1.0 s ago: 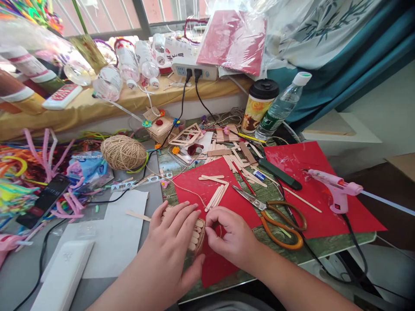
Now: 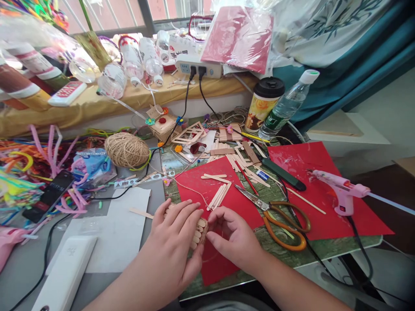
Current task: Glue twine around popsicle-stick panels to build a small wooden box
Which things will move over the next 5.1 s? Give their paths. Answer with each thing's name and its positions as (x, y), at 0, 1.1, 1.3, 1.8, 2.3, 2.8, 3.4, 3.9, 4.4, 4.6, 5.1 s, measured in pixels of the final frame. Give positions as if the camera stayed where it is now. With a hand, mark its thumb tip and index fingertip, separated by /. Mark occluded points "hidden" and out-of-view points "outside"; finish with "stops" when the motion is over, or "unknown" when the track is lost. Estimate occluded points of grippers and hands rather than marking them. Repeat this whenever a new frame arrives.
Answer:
small popsicle-stick box: (196, 232) (196, 232) (196, 232) (196, 232) (196, 233) (195, 234) (196, 236) (191, 219) (197, 222) (200, 223) (200, 221)
left hand: (200, 243)/(208, 216) (197, 246)/(208, 211) (196, 244)/(207, 211) (194, 243)/(208, 212) (195, 246)/(209, 212) (189, 241)/(209, 219) (192, 249)/(210, 219) (195, 226)/(194, 203) (200, 235)/(208, 220) (200, 233)/(212, 225) (200, 235)/(214, 224)
right hand: (206, 233)/(209, 225) (208, 227)/(211, 227) (209, 223)/(211, 227) (207, 230)/(206, 221) (206, 232)/(207, 223) (206, 232)/(207, 221) (211, 218)/(207, 217) (209, 230)/(208, 218) (206, 236)/(210, 228) (201, 244)/(215, 242) (204, 238)/(208, 242)

